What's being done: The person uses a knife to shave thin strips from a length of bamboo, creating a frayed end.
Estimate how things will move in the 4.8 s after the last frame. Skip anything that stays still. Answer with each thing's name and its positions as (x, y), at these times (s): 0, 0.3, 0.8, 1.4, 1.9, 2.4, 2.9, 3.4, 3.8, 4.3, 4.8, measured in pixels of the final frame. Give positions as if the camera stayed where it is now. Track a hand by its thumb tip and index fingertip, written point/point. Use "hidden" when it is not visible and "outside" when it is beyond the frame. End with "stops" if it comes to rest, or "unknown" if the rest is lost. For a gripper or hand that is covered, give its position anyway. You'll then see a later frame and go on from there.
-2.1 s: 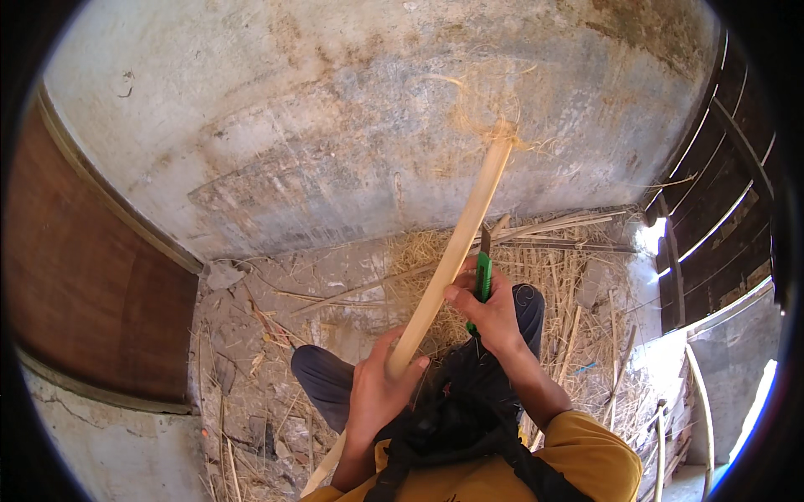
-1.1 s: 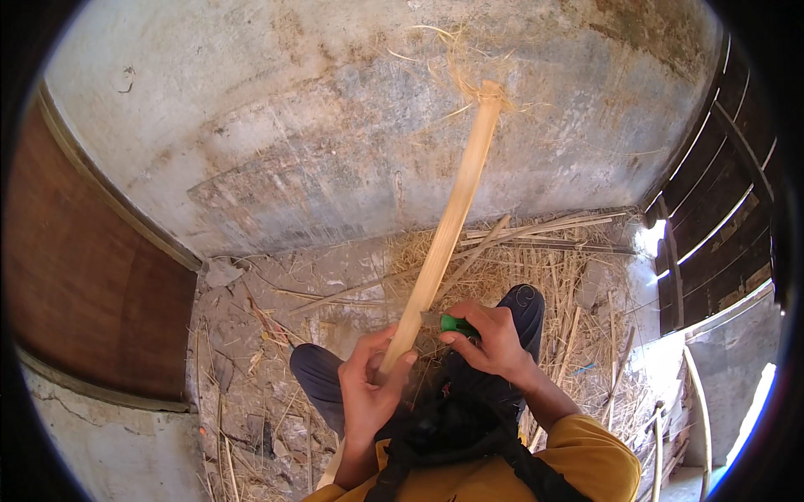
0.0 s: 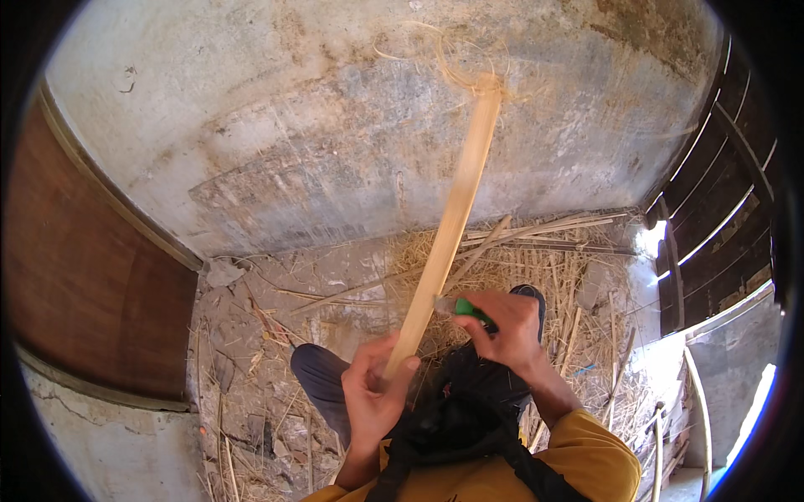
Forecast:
long bamboo strip: (441, 257) (440, 259) (444, 273) (437, 262) (439, 268) (436, 280) (441, 293) (441, 288) (453, 285) (447, 274) (428, 260)
green-handled utility knife: (465, 307) (462, 308) (477, 292) (454, 319) (465, 300) (477, 270) (493, 240) (486, 269) (480, 282) (481, 280) (443, 325)
left hand: (412, 361)/(394, 334) (412, 366)/(395, 343) (412, 373)/(397, 361) (409, 365)/(392, 346) (407, 371)/(391, 354) (406, 384)/(391, 372) (408, 385)/(397, 370) (411, 379)/(402, 360) (417, 380)/(411, 358) (416, 366)/(419, 366) (405, 354)/(407, 357)
right hand: (450, 323)/(460, 303) (459, 313)/(468, 294) (464, 303)/(475, 286) (442, 330)/(453, 311) (452, 311)/(464, 292) (470, 273)/(479, 258) (491, 247)/(487, 244) (477, 277)/(465, 271) (450, 297)/(438, 281) (477, 289)/(451, 278) (436, 339)/(440, 317)

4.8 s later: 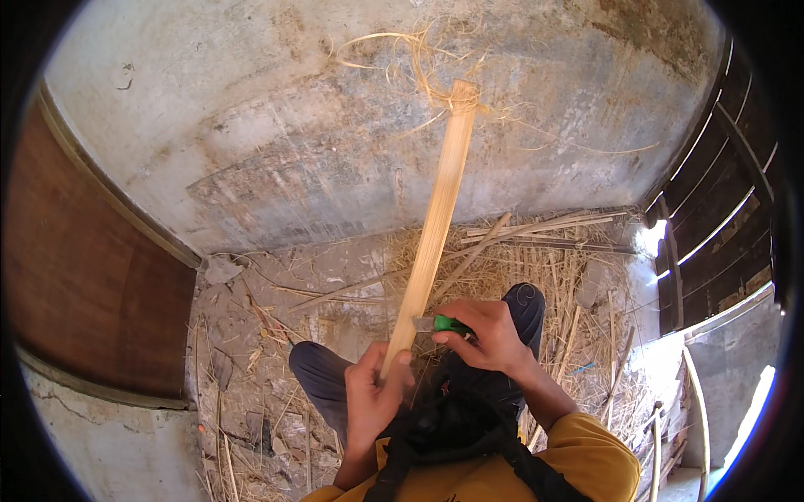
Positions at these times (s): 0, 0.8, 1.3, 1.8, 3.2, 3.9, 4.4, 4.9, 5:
long bamboo strip: (427, 259) (431, 270) (445, 289) (442, 278) (440, 271) (427, 267) stops
green-handled utility knife: (442, 324) (460, 299) (498, 257) (459, 291) (458, 300) (446, 323) (472, 305) (447, 325) (447, 325)
left hand: (404, 353)/(405, 357) (408, 365)/(408, 366) (413, 383)/(413, 383) (411, 365)/(416, 377) (414, 351)/(417, 355) (409, 346)/(408, 343) stops
right hand: (435, 338)/(439, 316) (450, 313)/(457, 291) (485, 265)/(489, 255) (463, 291)/(436, 270) (448, 316)/(435, 300) (438, 337)/(440, 311) (454, 318)/(460, 290) (439, 339)/(438, 310) (439, 338)/(439, 309)

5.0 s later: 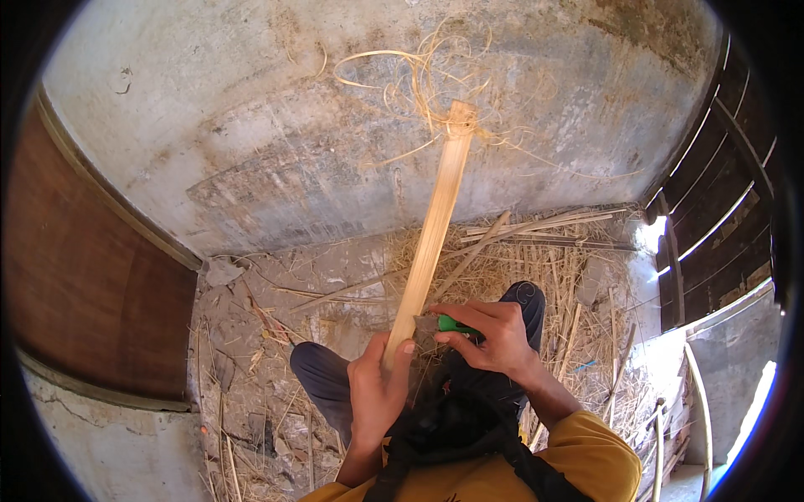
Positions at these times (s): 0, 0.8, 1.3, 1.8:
long bamboo strip: (425, 266) (421, 270) (419, 270) (448, 299)
green-handled utility knife: (446, 324) (445, 322) (444, 322) (527, 233)
left hand: (408, 344)/(404, 341) (405, 346)/(404, 346) (403, 350)/(399, 349) (415, 380)/(412, 383)
right hand: (438, 337)/(438, 308) (437, 333)/(439, 303) (437, 334)/(438, 302) (513, 238)/(521, 225)

